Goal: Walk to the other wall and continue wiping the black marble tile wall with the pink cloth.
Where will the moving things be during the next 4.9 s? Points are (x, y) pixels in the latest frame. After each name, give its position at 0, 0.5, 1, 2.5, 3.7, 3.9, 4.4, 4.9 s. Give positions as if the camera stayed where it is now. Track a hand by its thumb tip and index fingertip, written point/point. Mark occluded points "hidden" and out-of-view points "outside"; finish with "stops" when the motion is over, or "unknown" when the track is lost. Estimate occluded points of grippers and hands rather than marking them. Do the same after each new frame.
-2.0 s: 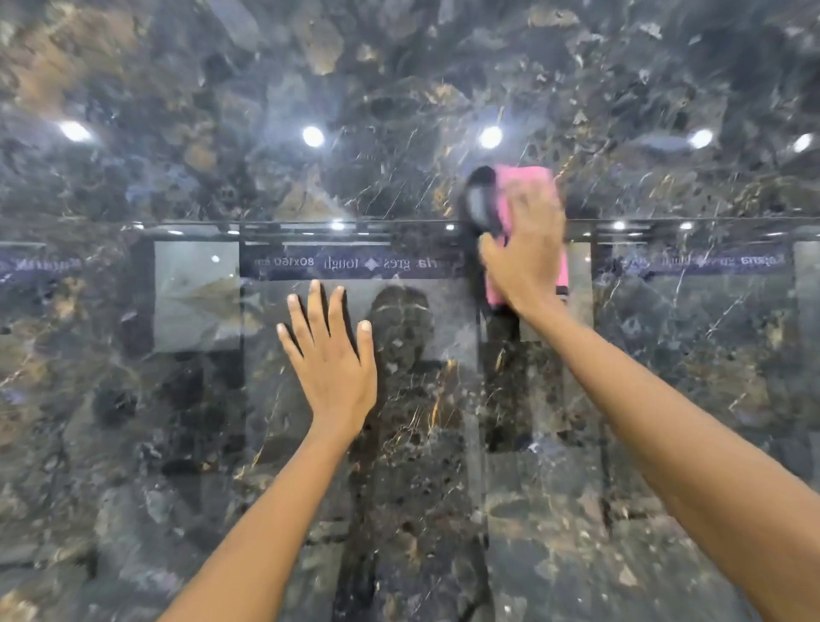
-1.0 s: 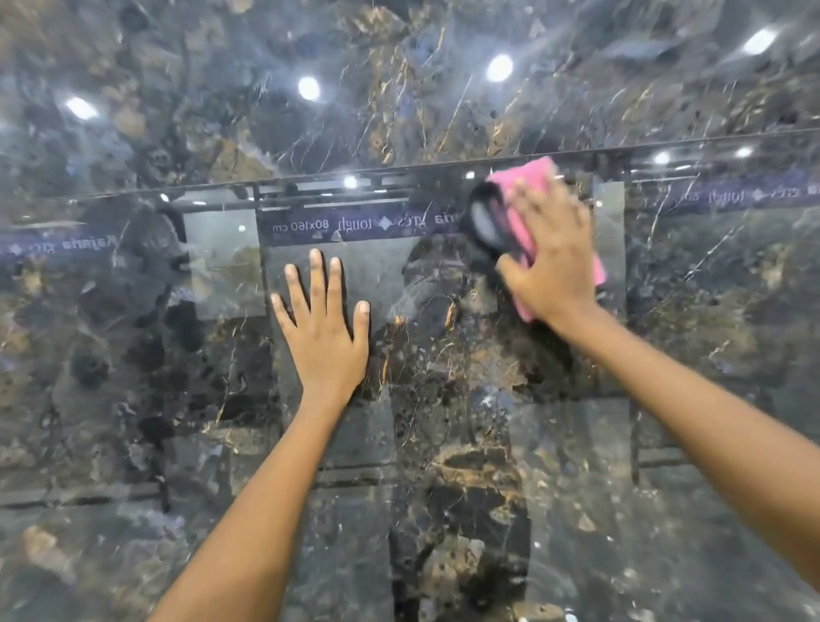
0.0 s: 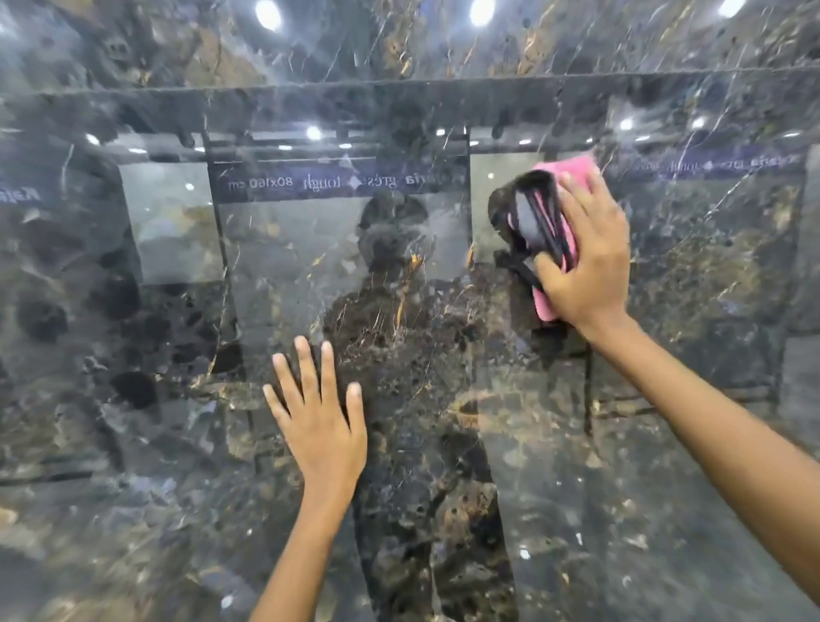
pink and grey cleaning cloth: (548, 231) (518, 290) (525, 355) (493, 491) (471, 575) outside outside (539, 608)
left hand: (350, 378)/(318, 340) (355, 385)/(319, 346) (362, 385)/(320, 346) (338, 500)/(310, 464) (379, 578)/(347, 541) (378, 579)/(346, 543) (379, 581)/(348, 545) (378, 572)/(348, 534)
right hand: (538, 265)/(547, 205) (502, 307)/(506, 255) (524, 384)/(516, 341) (488, 519)/(464, 473) (470, 588)/(437, 552) outside outside outside/(491, 594)

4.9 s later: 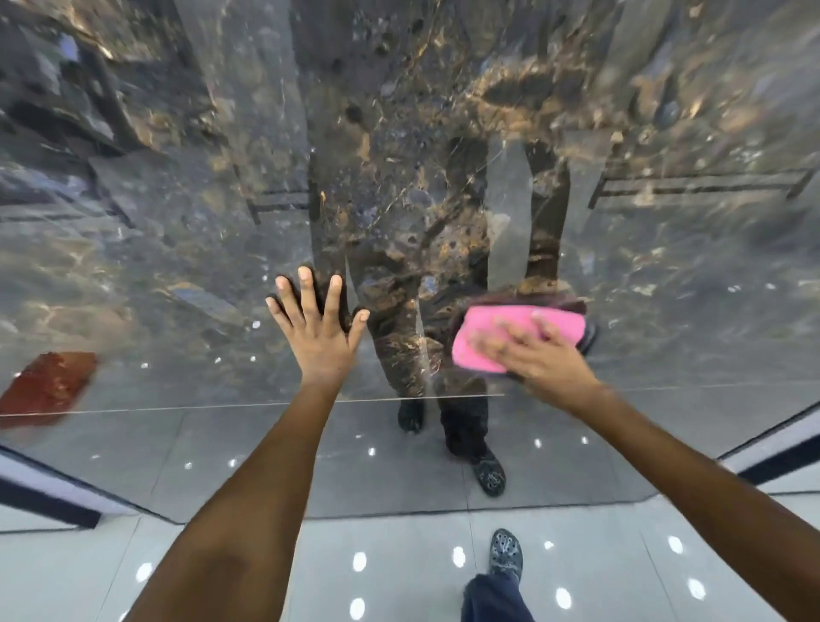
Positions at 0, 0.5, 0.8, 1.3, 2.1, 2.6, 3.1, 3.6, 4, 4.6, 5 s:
pink and grey cleaning cloth: (520, 339) outside outside outside outside outside outside (647, 271) (621, 341) (594, 344) (590, 386)
left hand: (363, 300)/(329, 263) outside outside outside outside outside (509, 199)/(484, 148) (515, 218)/(489, 166) (515, 218)/(490, 164) (493, 294)/(482, 256) (493, 297)/(486, 260)
right hand: (528, 349)/(477, 325) outside (665, 44)/outside outside outside outside (799, 129)/outside (648, 288)/(616, 262) (626, 350)/(596, 328) (597, 355)/(567, 332) (610, 392)/(570, 387)

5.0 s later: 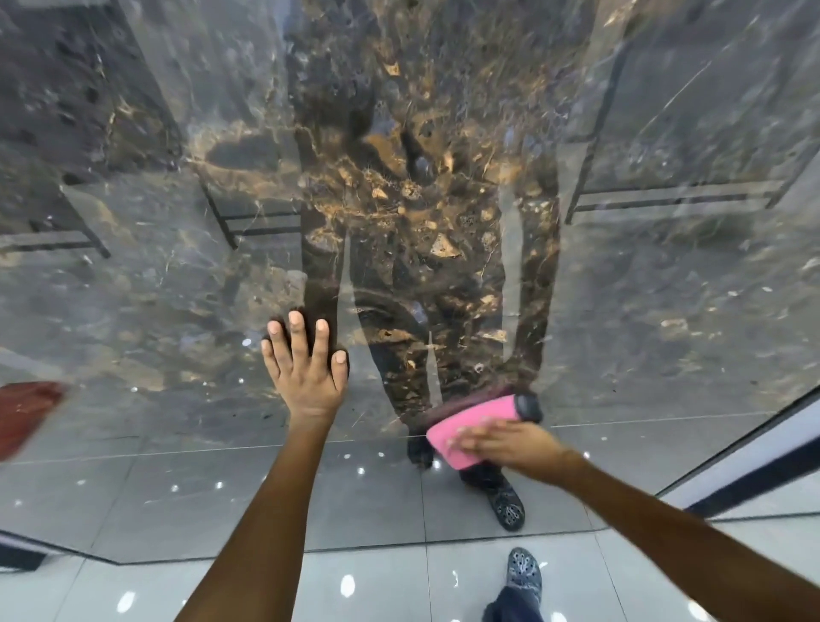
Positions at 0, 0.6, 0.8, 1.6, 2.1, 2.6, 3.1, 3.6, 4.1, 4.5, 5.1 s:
pink and grey cleaning cloth: (480, 428) (572, 287) (651, 135) outside hidden outside outside (693, 157) (678, 316) (581, 290) (657, 364)
left hand: (337, 346)/(312, 311) (373, 308)/(345, 274) (463, 123)/(424, 25) unknown
right hand: (507, 433)/(453, 432) (563, 315)/(556, 261) (587, 192)/(664, 66) unknown

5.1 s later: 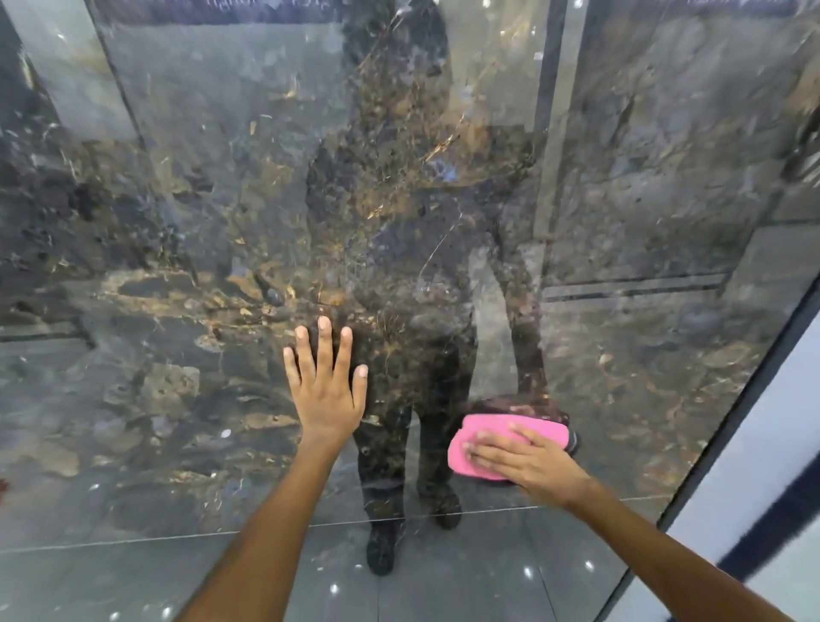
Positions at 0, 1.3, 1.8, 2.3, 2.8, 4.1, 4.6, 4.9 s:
pink and grey cleaning cloth: (510, 445) (430, 505) (549, 411) (645, 173) (656, 7) outside outside (651, 283)
left hand: (357, 360)/(337, 323) (376, 427)/(359, 396) (410, 395)/(398, 355) (481, 63)/outside (476, 66)/outside (654, 52)/outside (520, 234)/(483, 188) (517, 242)/(491, 192)
right hand: (511, 447)/(467, 418) (442, 510)/(403, 515) (550, 408)/(502, 391) (644, 216)/(622, 141) (679, 16)/outside outside outside (646, 311)/(623, 264)

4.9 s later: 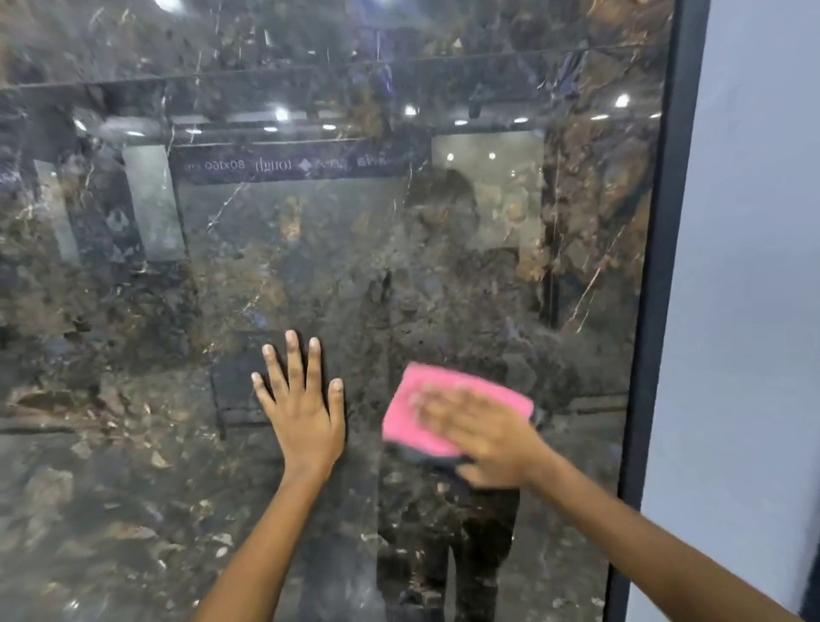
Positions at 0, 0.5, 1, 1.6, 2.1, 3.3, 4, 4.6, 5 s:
pink and grey cleaning cloth: (455, 414) (372, 464) (461, 462) (401, 567) (538, 500) (452, 612) (431, 519) (466, 526) (502, 605)
left hand: (330, 375)/(305, 335) (278, 400)/(259, 365) (296, 450)/(277, 412) (289, 452)/(281, 411) (376, 434)/(360, 395) (300, 504)/(276, 470) (303, 509)/(280, 474) (339, 521)/(327, 481) (369, 518)/(353, 482)
right hand: (460, 441)/(420, 396) (391, 490)/(347, 461) (451, 488)/(417, 442) (410, 570)/(357, 558) (521, 533)/(513, 483) (455, 602)/(409, 582) (418, 535)/(399, 504) (463, 541)/(430, 511) (515, 605)/(455, 584)

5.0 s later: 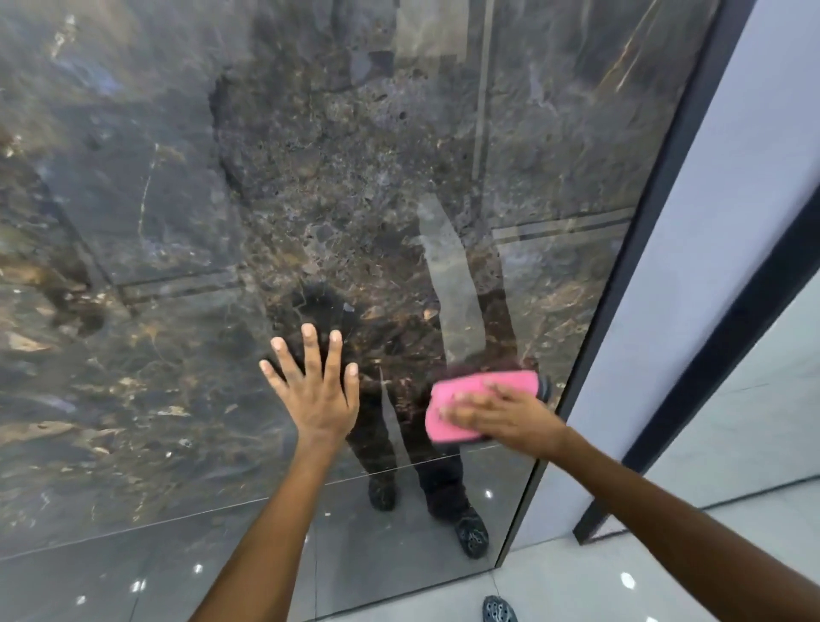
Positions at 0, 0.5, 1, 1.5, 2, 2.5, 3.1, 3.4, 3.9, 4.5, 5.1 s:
pink and grey cleaning cloth: (484, 405) (470, 431) (423, 447) (423, 440) (329, 405) (413, 421) (357, 455) outside outside hidden hidden
left hand: (346, 358)/(322, 325) (345, 357)/(324, 322) (287, 397)/(254, 368) (286, 399)/(255, 370) (239, 406)/(200, 378) (238, 412)/(201, 385) (189, 468)/(194, 446) outside outside unknown
right hand: (491, 402)/(442, 399) (458, 422)/(501, 431) (407, 447)/(452, 439) (390, 461)/(435, 428) (307, 409)/(288, 394) (407, 429)/(367, 409) (347, 460)/(340, 426) (325, 617)/(338, 595) outside unknown

